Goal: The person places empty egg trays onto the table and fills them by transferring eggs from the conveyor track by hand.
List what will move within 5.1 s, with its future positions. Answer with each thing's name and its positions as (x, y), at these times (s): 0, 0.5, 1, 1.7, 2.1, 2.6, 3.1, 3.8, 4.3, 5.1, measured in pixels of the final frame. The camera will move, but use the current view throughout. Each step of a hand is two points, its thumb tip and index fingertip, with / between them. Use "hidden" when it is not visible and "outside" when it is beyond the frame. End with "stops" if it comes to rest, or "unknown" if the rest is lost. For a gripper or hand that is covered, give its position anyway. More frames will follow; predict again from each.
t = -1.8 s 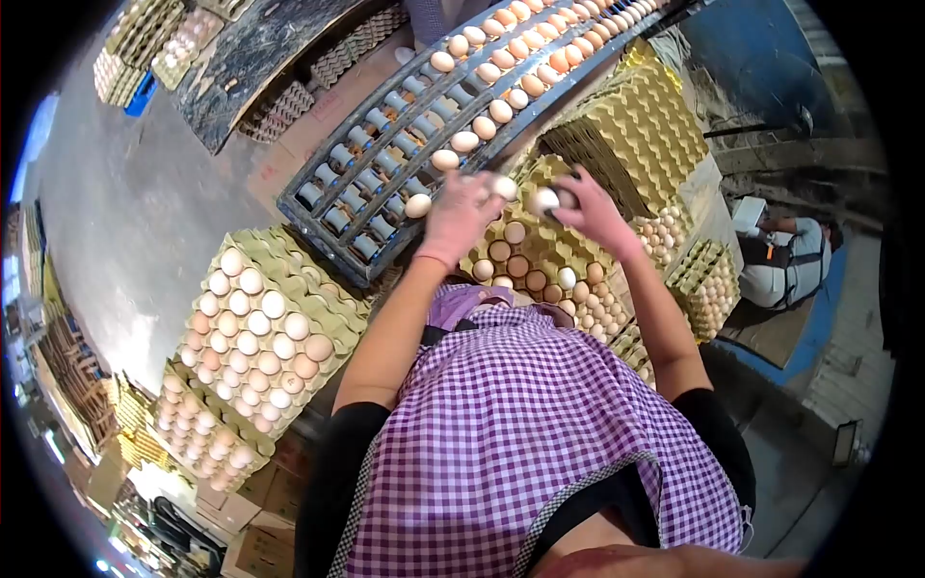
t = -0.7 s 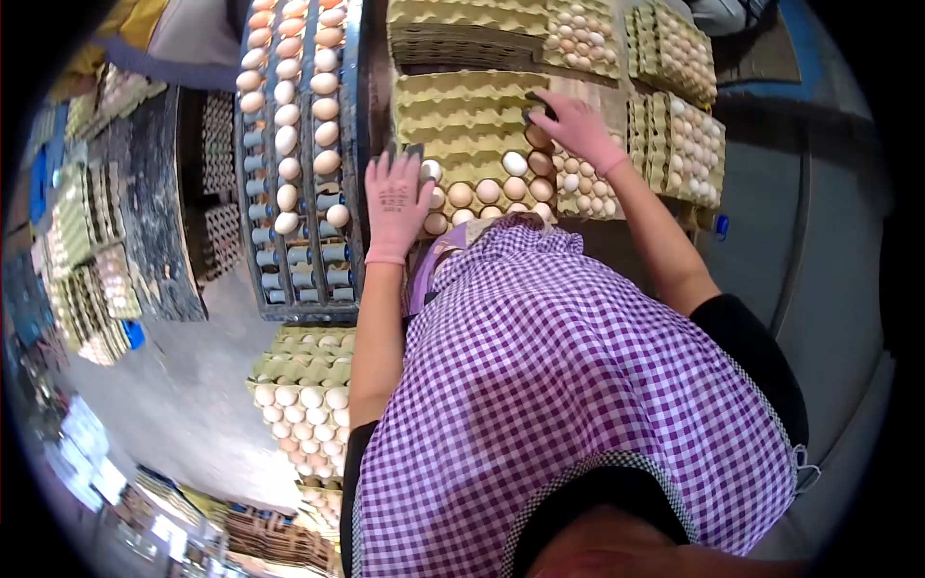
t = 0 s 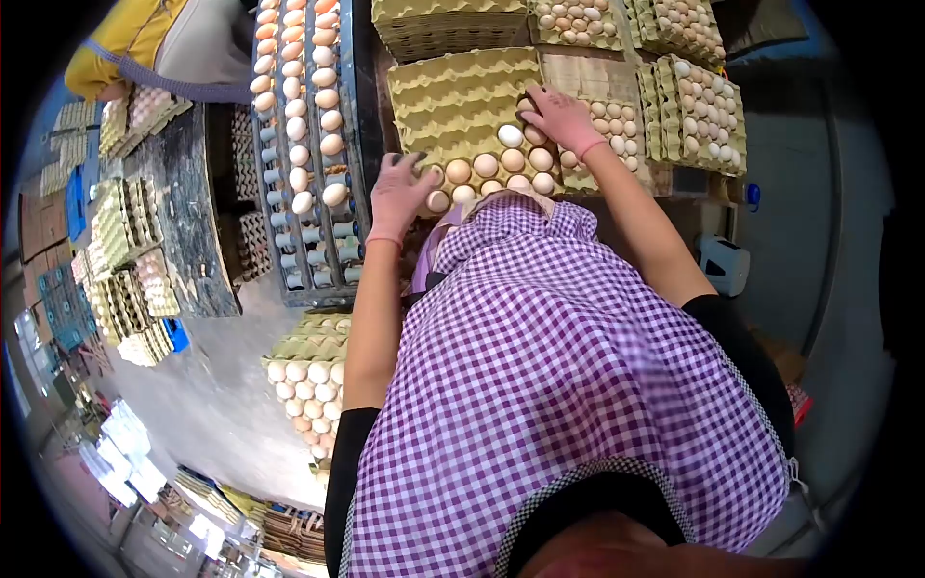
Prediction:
cream egg: (432, 175) (416, 175) (438, 153) (388, 176) (339, 242) (340, 211) hidden hidden hidden hidden
light brown egg: (535, 133) (535, 131) (544, 127) (469, 146) (339, 219) (332, 191) hidden hidden hidden hidden
white egg: (510, 136) (510, 136) (510, 136) (510, 136) (510, 136) (510, 136) (508, 134) (510, 130) (570, 127) (739, 146)
left hand: (425, 169)/(415, 155) (424, 179)/(422, 157) (457, 179)/(452, 159) (372, 195)/(361, 184) (337, 249)/(321, 252) (314, 210)/(295, 208) (378, 174)/(350, 160) (482, 160)/(472, 143) (575, 124)/(567, 117) (459, 172)/(451, 155)
right hand: (526, 112)/(533, 93) (538, 129)/(544, 111) (537, 127)/(530, 107) (477, 157)/(458, 129) (343, 216)/(320, 207) (356, 119)/(341, 104) (516, 142)/(505, 124) (512, 145)/(504, 128) (584, 139)/(578, 108) (733, 135)/(742, 136)

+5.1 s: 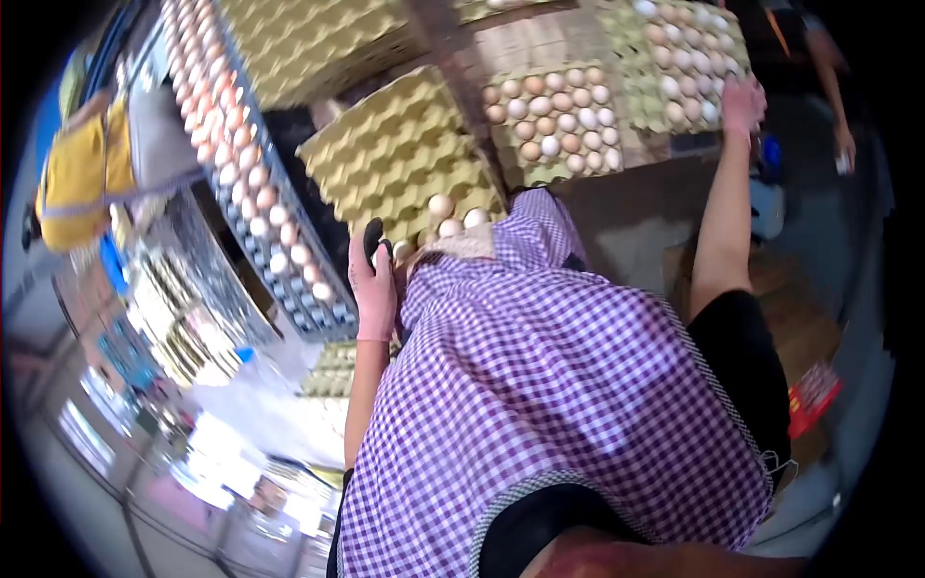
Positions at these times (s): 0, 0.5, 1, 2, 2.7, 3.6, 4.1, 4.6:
cream egg: (402, 250) (389, 249) (388, 251) (372, 270) hidden (415, 208) (302, 286) (306, 285)
pale egg: (441, 205) (446, 197) (459, 218) hidden hidden (450, 163) (290, 250) (275, 262)
left hand: (386, 246)/(377, 227) (394, 265)/(388, 245) (375, 254)/(379, 235) (344, 277)/(337, 249) (413, 166)/(397, 155) (437, 229)/(433, 225) (299, 295)/(293, 294) (295, 297)/(289, 301)
right hand: (724, 78)/(735, 76) (454, 212)/(440, 196) (460, 236)/(456, 214) (455, 149)/(444, 133) (401, 168)/(388, 151) (439, 169)/(438, 155) (285, 270)/(271, 247) (289, 277)/(266, 276)

